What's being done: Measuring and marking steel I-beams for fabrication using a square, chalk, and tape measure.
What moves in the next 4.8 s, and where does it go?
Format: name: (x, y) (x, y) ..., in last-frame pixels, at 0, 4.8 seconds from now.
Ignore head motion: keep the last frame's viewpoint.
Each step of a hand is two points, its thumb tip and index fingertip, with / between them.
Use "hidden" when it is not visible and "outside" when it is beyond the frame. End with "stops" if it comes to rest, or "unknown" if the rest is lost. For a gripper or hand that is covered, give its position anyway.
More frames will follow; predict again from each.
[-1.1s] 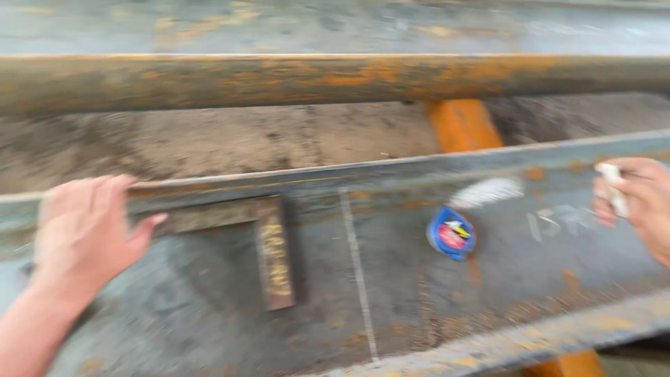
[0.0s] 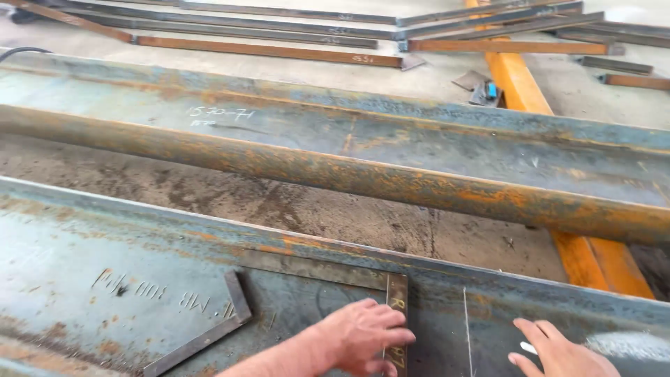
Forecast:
large steel try square with yellow lettering: (372, 283) outside
small dark steel try square: (222, 329) (391, 255)
white chalk stick: (530, 348) (391, 293)
left hand: (387, 372)/(399, 335) outside
right hand: (516, 359)/(521, 325) (366, 310)/(367, 297)

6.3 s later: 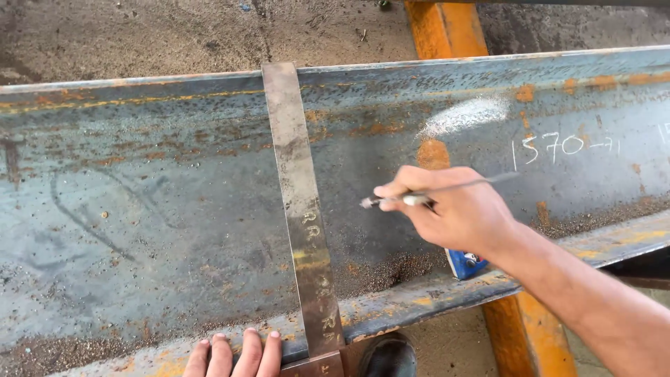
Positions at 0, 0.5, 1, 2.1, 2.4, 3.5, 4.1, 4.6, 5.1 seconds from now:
small dark steel try square: (434, 192) (394, 219) (377, 200) (317, 216) (318, 217) (306, 216) (320, 190) (309, 216) (308, 215)
white chalk stick: (416, 200) (403, 204) (392, 207) (358, 221) (355, 224) (347, 226) (355, 222) (350, 228) (348, 229)
right hand: (394, 207)/(387, 200) (396, 219)/(366, 192) (381, 211)/(375, 198) (360, 226)/(348, 208) (359, 222)/(344, 205) (350, 226)/(334, 207) (358, 220)/(346, 204) (353, 222)/(337, 205) (352, 222)/(337, 205)

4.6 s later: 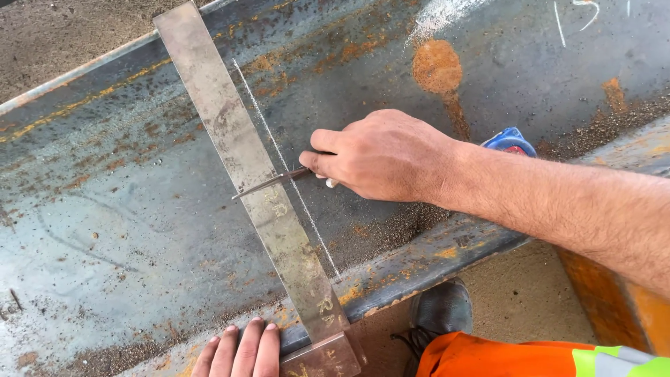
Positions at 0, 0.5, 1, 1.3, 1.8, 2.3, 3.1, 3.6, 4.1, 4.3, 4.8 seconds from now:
large steel try square with yellow lettering: (260, 191) (259, 191) (258, 191) (260, 195) (260, 193) (271, 194) (312, 210) (307, 210) (303, 210) stops
small dark steel try square: (281, 180) (281, 178) (278, 174) (281, 171) (276, 172) (292, 170) (256, 193) stops
white chalk stick: (330, 182) (329, 184) (327, 181) (328, 182) (324, 178) (336, 167) (390, 320) (380, 339) (390, 336) (367, 339) (382, 353)
left hand: (281, 346)/(270, 320) (280, 349)/(270, 321) (277, 348)/(268, 322) (277, 348)/(268, 322) (278, 346)/(269, 319) (276, 348)/(270, 318) (289, 357)/(275, 319) (284, 359)/(271, 320) stops
right hand: (331, 175)/(309, 160) (331, 176)/(310, 159) (327, 176)/(306, 158) (327, 172)/(307, 158) (327, 176)/(304, 157) (327, 184)/(303, 142) (398, 348)/(388, 314) (375, 344)/(375, 331) (388, 338)/(387, 332) (368, 350)/(363, 338) outside/(395, 374)

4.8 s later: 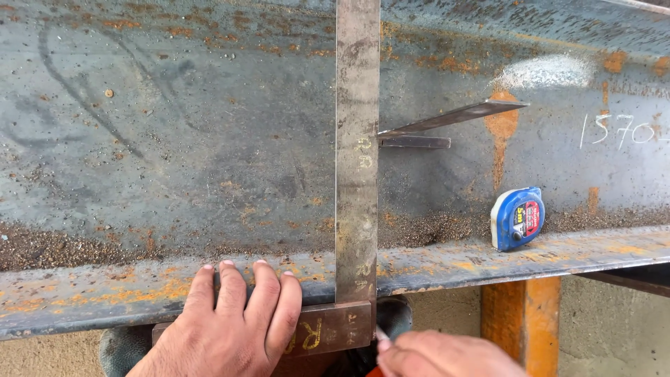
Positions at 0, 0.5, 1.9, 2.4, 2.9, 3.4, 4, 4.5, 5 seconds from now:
large steel try square with yellow lettering: (357, 173) (353, 167) (348, 167) (293, 143) (223, 112) (112, 43) outside (129, 357) (129, 357)
small dark steel try square: (431, 126) (431, 126) (431, 126) (431, 126) (447, 163) (418, 155) (456, 112) (455, 217) hidden
white chalk stick: (381, 336) outside outside (455, 17) hidden hidden hidden (439, 305) outside
left hand: (275, 320)/(281, 269) (282, 292)/(284, 267) (278, 282)/(282, 268) unknown
right hand: (393, 376)/(392, 358) outside outside outside/(460, 15) (405, 184)/(404, 157) (381, 167)/(377, 147) (367, 157)/(372, 146) (414, 332)/(393, 291) outside

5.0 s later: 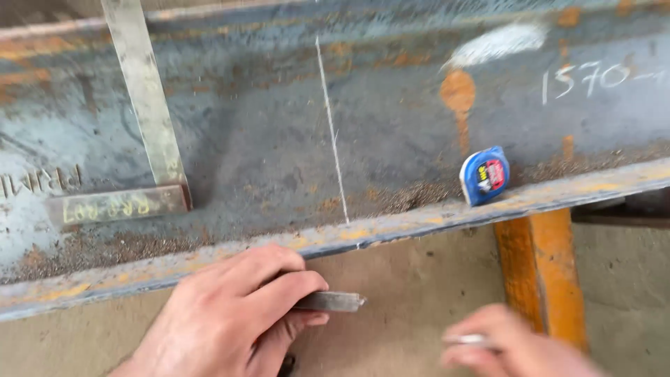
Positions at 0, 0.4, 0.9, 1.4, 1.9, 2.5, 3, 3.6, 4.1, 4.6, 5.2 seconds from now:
small dark steel try square: (327, 303) (360, 255) (348, 265) (333, 270) (331, 268) (331, 271) (326, 267) (324, 269) (328, 266) (328, 271) (320, 286)
white chalk stick: (469, 339) (355, 334) (367, 310) (371, 281) (361, 266) (356, 260) (345, 251) (360, 271) (354, 272) (345, 257) (444, 265)
left hand: (319, 312)/(314, 286) (339, 265)/(338, 246) (335, 269)/(331, 253) (325, 274)/(322, 255) (321, 273)/(319, 255) (320, 272)/(320, 253) (311, 271)/(314, 252) (312, 275)/(314, 253) (318, 271)/(316, 252) (310, 274)/(314, 254) (315, 285)/(314, 264)
right hand: (459, 349)/(455, 330) (360, 342)/(364, 330) (377, 316)/(392, 315) (376, 290)/(369, 285) (364, 277)/(359, 276) (361, 272)/(354, 269) (348, 258)/(345, 263) (370, 283)/(360, 274) (360, 282)/(357, 283) (347, 262)/(341, 263) (447, 282)/(444, 258)

